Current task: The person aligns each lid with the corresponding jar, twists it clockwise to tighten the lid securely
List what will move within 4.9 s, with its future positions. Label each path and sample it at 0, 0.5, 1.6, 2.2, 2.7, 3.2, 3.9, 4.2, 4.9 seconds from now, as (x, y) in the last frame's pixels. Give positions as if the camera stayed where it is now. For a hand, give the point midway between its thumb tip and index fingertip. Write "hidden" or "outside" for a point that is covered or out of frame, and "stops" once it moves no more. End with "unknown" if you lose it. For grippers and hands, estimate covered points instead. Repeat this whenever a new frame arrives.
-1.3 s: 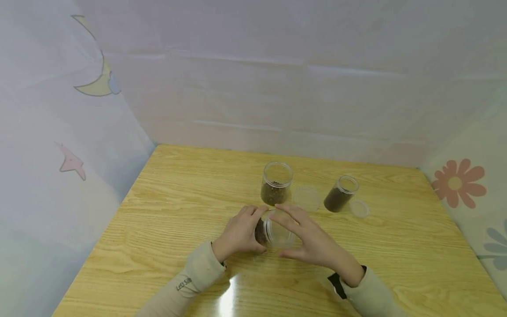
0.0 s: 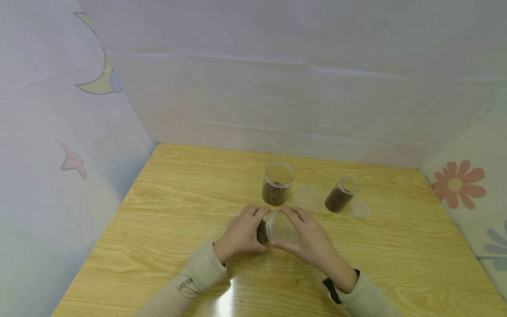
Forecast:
right hand: (281, 227) (282, 237) (283, 228) (285, 238) (283, 235) (282, 229) (284, 226) (281, 233) (280, 230)

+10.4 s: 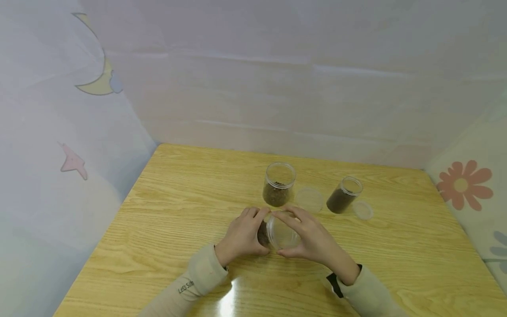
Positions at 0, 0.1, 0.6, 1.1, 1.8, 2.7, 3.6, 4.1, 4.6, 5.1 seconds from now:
wide clear plastic jar with dark contents: (265, 232) (265, 232) (265, 231) (265, 231) (265, 228) (260, 222) (250, 213) (242, 205) (234, 195) (228, 186)
large translucent round lid: (284, 231) (284, 231) (283, 230) (283, 230) (275, 224) (265, 216) (252, 206) (243, 197) (235, 188) (228, 177)
left hand: (275, 232) (276, 232) (275, 232) (275, 232) (271, 230) (268, 223) (255, 212) (248, 205) (239, 196) (234, 186)
right hand: (280, 235) (281, 234) (278, 232) (279, 233) (293, 218) (302, 227) stops

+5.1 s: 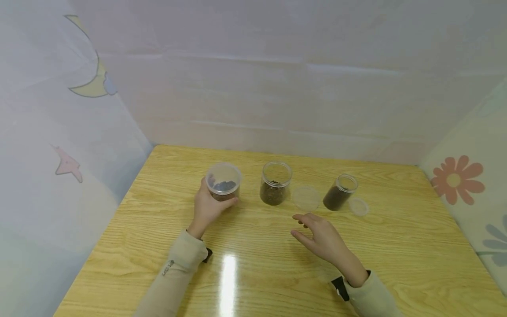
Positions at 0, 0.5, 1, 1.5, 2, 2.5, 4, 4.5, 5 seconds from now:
large translucent round lid: (223, 177) (219, 173) (216, 169) stops
left hand: (230, 186) (224, 181) (221, 178) (222, 178) (219, 181) (216, 189) (229, 215) (238, 214) (252, 203)
right hand: (297, 226) (298, 226) (298, 226) (299, 225) (300, 226) (300, 226) (311, 234) stops

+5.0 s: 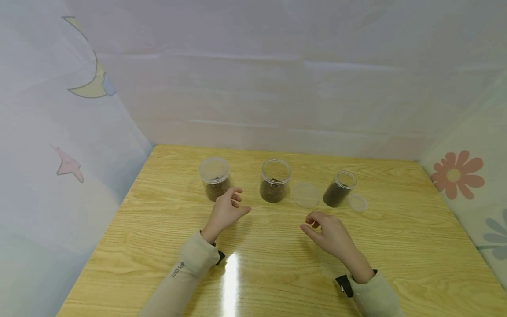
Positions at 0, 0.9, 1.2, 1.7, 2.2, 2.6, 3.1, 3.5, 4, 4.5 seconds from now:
left hand: (251, 201) (263, 187) (269, 184) (274, 181) (276, 178) (278, 177) stops
right hand: (309, 228) (310, 226) (311, 226) (310, 226) (311, 226) (313, 225) (313, 218) (310, 207) (302, 197) (299, 195)

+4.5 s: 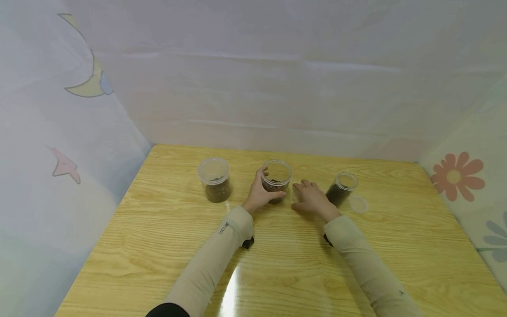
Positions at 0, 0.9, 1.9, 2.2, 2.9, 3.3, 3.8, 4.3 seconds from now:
wide clear plastic jar with dark contents: (276, 182) (275, 182) (274, 186) (273, 188) (273, 191) (272, 192) (273, 194) (272, 197)
large translucent round lid: (306, 195) (304, 197) (308, 199) (308, 201) (307, 206) (308, 207) (308, 208) hidden
left hand: (281, 179) (280, 180) (279, 185) (279, 186) (278, 191) (278, 192) stops
right hand: (299, 196) (299, 196) (303, 198) (304, 199) (304, 203) stops

